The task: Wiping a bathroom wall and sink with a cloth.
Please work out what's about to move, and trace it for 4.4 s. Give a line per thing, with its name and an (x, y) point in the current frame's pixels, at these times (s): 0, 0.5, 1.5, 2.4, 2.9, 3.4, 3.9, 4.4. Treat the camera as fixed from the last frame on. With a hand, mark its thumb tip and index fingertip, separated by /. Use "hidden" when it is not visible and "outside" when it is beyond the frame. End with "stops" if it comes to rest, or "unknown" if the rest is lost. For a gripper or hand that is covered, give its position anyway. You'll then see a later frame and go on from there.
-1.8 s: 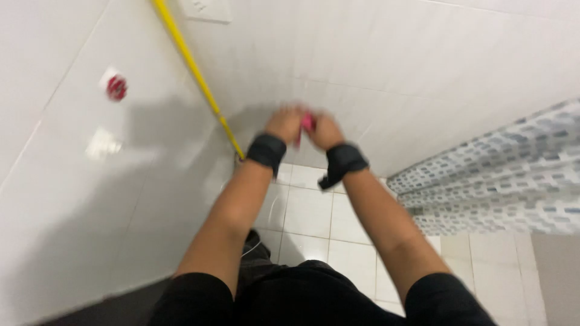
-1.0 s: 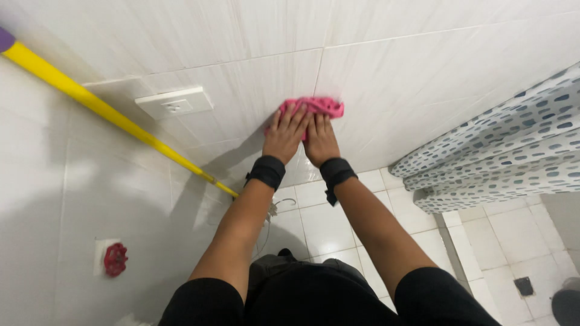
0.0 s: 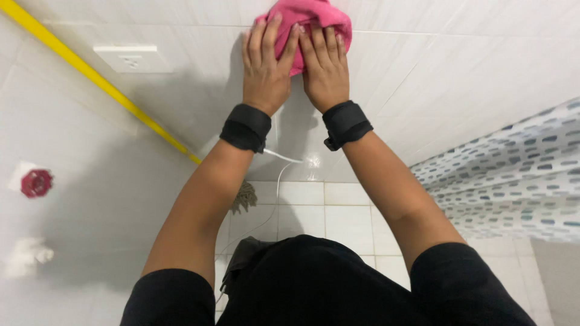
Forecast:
pink cloth: (304, 25) (291, 90) (314, 72) (340, 112) (331, 113) (383, 31) (349, 106) (327, 120)
left hand: (284, 55)/(299, 23) (292, 113)/(284, 89) (311, 104)/(303, 70) (335, 138)/(336, 113) (339, 133)/(334, 112) (381, 74)/(388, 50) (347, 133)/(354, 114) (328, 146)/(333, 129)
right hand: (309, 61)/(303, 28) (293, 115)/(296, 92) (310, 99)/(320, 72) (342, 129)/(352, 107) (338, 133)/(342, 115) (381, 66)/(403, 30) (355, 124)/(359, 104) (336, 140)/(338, 125)

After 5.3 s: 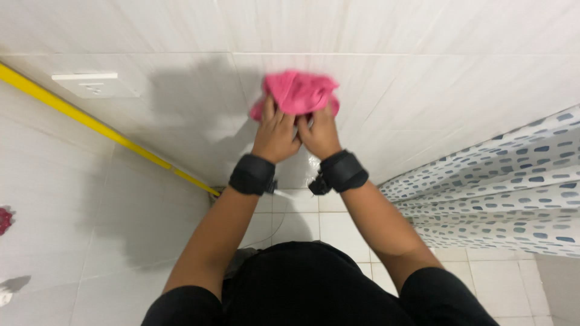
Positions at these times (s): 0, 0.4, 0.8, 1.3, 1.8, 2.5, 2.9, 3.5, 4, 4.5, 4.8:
pink cloth: (298, 93) (272, 134) (261, 115) (197, 64) (227, 132) (232, 52) (262, 109) (268, 135) (300, 71) (333, 108) (324, 133)
left hand: (302, 128)/(301, 95) (275, 159)/(269, 145) (258, 142)/(248, 123) (193, 91)/(174, 63) (226, 153)/(211, 130) (232, 87)/(226, 58) (254, 131)/(249, 107) (269, 164)/(264, 137) (292, 109)/(284, 76) (322, 136)/(320, 105) (319, 153)/(316, 124)
right hand: (300, 113)/(304, 92) (272, 153)/(273, 133) (256, 141)/(264, 111) (190, 101)/(188, 74) (223, 153)/(220, 134) (226, 88)/(232, 58) (257, 130)/(261, 114) (269, 155)/(273, 139) (292, 102)/(302, 72) (322, 130)/(322, 113) (323, 154)/(324, 138)

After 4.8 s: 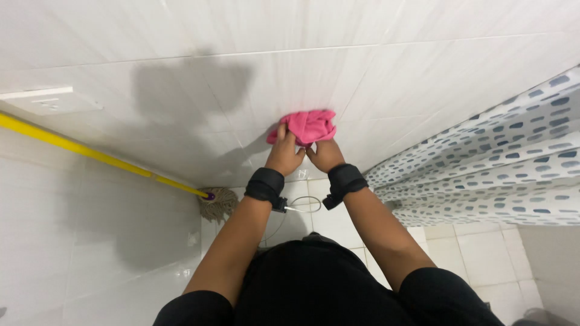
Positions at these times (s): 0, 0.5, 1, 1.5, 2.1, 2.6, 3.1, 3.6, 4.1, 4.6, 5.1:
pink cloth: (306, 127) (326, 104) (358, 53) (334, 125) (350, 115) (391, 47) (357, 113) (349, 120) (424, 50) (381, 100) (367, 124)
left hand: (303, 147)/(298, 118) (325, 127)/(316, 98) (343, 84)/(343, 61) (322, 138)/(321, 131) (339, 136)/(341, 113) (372, 68)/(373, 47) (339, 126)/(336, 117) (341, 136)/(339, 120) (406, 79)/(412, 39) (374, 118)/(375, 95) (368, 144)/(362, 120)
right hand: (308, 148)/(307, 131) (325, 129)/(322, 112) (346, 79)/(352, 57) (333, 141)/(332, 127) (339, 136)/(344, 115) (378, 66)/(390, 44) (354, 127)/(354, 110) (353, 142)/(348, 124) (406, 68)/(422, 41) (367, 116)/(374, 100) (372, 138)/(367, 125)

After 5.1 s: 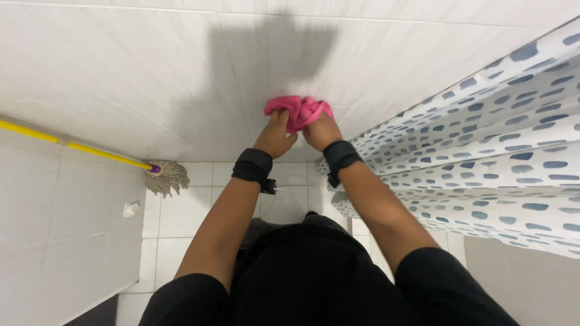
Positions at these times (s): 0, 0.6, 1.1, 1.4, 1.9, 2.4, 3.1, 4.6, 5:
pink cloth: (298, 110) (356, 32) (338, 91) (332, 112) (323, 104) (333, 44) (308, 91) (369, 93) (355, 107)
left hand: (296, 133)/(292, 106) (333, 78)/(335, 30) (326, 115)/(324, 89) (325, 131)/(317, 105) (324, 132)/(323, 119) (321, 66)/(315, 51) (305, 99)/(298, 96) (365, 105)/(364, 88) (359, 121)/(359, 108)
right hand: (304, 127)/(299, 112) (354, 43)/(366, 23) (341, 102)/(345, 92) (333, 124)/(336, 110) (323, 119)/(326, 106) (333, 63)/(344, 41) (312, 98)/(310, 87) (374, 105)/(376, 86) (357, 128)/(357, 116)

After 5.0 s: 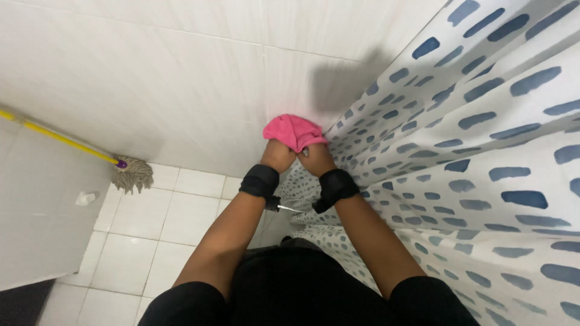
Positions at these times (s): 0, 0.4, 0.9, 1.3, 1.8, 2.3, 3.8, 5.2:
pink cloth: (295, 131) (265, 73) (228, 89) (227, 121) (157, 47) (191, 102) (250, 121) (269, 127)
left hand: (297, 146)/(299, 133) (277, 94)/(271, 60) (227, 103)/(225, 85) (220, 134)/(220, 125) (169, 73)/(171, 61) (198, 118)/(194, 98) (251, 141)/(254, 132) (269, 137)/(272, 123)
right hand: (295, 151)/(296, 140) (268, 104)/(269, 83) (232, 110)/(236, 92) (232, 142)/(235, 133) (164, 89)/(160, 60) (184, 122)/(187, 100) (249, 143)/(252, 125) (272, 145)/(274, 127)

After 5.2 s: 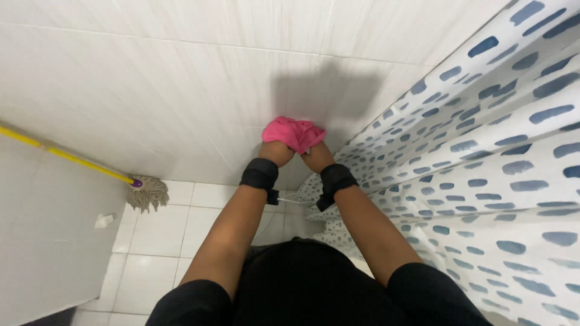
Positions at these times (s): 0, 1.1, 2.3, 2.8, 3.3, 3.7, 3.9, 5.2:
pink cloth: (294, 134) (234, 79) (46, 246) outside outside outside outside outside
left hand: (296, 143)/(296, 129) (244, 90)/(235, 79) (55, 242)/(28, 240) outside outside outside outside outside
right hand: (297, 151)/(298, 133) (238, 113)/(238, 98) (92, 249)/(66, 237) outside outside outside outside outside

